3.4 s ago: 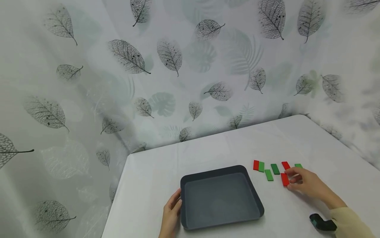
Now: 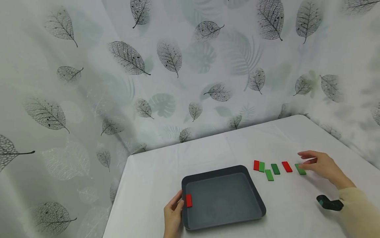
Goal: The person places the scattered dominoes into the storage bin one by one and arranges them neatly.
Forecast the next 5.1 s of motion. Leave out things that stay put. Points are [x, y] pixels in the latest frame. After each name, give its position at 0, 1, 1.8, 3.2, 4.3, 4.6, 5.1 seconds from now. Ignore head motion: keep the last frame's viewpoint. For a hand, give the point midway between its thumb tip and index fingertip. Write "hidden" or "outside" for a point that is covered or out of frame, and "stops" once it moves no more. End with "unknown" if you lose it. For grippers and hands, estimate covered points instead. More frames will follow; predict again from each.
light green domino: [300, 169] [300, 167] [289, 159] [195, 190] [193, 199] stops
right hand: [299, 161] [304, 168] [292, 160] [197, 191] [196, 200] stops

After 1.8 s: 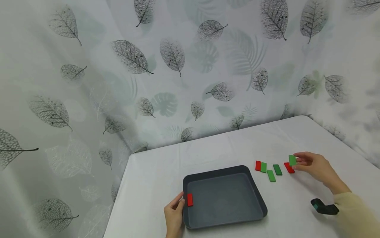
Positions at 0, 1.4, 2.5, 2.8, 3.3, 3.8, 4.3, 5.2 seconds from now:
light green domino: [292, 160] [196, 189] [194, 199] stops
right hand: [295, 161] [199, 191] [197, 200] [197, 200] [198, 199] [255, 163] [292, 162] [294, 164]

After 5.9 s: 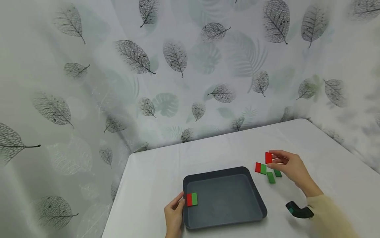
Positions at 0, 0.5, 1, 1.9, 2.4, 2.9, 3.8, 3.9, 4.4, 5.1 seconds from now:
red domino: [268, 157] [226, 170] [202, 185] [199, 198] stops
dark green domino: [278, 173] [278, 173] [278, 173] [278, 173] [278, 173] [278, 173] [278, 173] [278, 173] [278, 169] [249, 165]
right hand: [270, 158] [228, 170] [203, 186] [201, 200] [202, 200] [218, 183] [281, 171] [281, 172] [281, 170] [251, 167]

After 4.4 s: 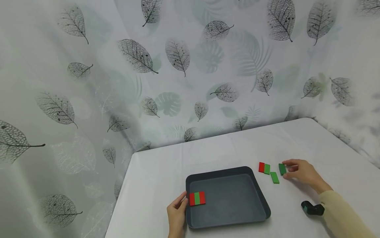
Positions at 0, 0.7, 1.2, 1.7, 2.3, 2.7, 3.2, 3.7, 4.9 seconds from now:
dark green domino: [282, 169] [252, 165] [215, 181] [208, 191] [208, 196] stops
right hand: [285, 170] [254, 167] [218, 183] [211, 194] [211, 198] [210, 198] [210, 198] [227, 180] [278, 178]

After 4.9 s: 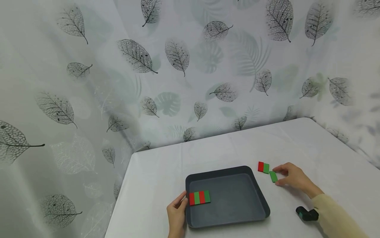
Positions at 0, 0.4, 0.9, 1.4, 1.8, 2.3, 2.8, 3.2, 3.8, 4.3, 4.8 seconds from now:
light green domino: [274, 177] [274, 168] [247, 165] [217, 180] [213, 191] [212, 194] stops
right hand: [277, 177] [277, 170] [249, 167] [220, 182] [216, 193] [215, 196] [215, 197] [215, 197] [220, 191] [267, 162] [269, 170]

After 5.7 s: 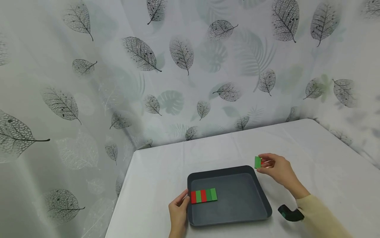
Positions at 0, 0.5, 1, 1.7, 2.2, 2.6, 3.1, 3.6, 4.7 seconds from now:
light green domino: [258, 162] [230, 179] [221, 190] [219, 193] stops
right hand: [260, 164] [233, 180] [223, 191] [221, 195] [221, 195] [221, 196] [225, 185] [265, 158] [269, 167]

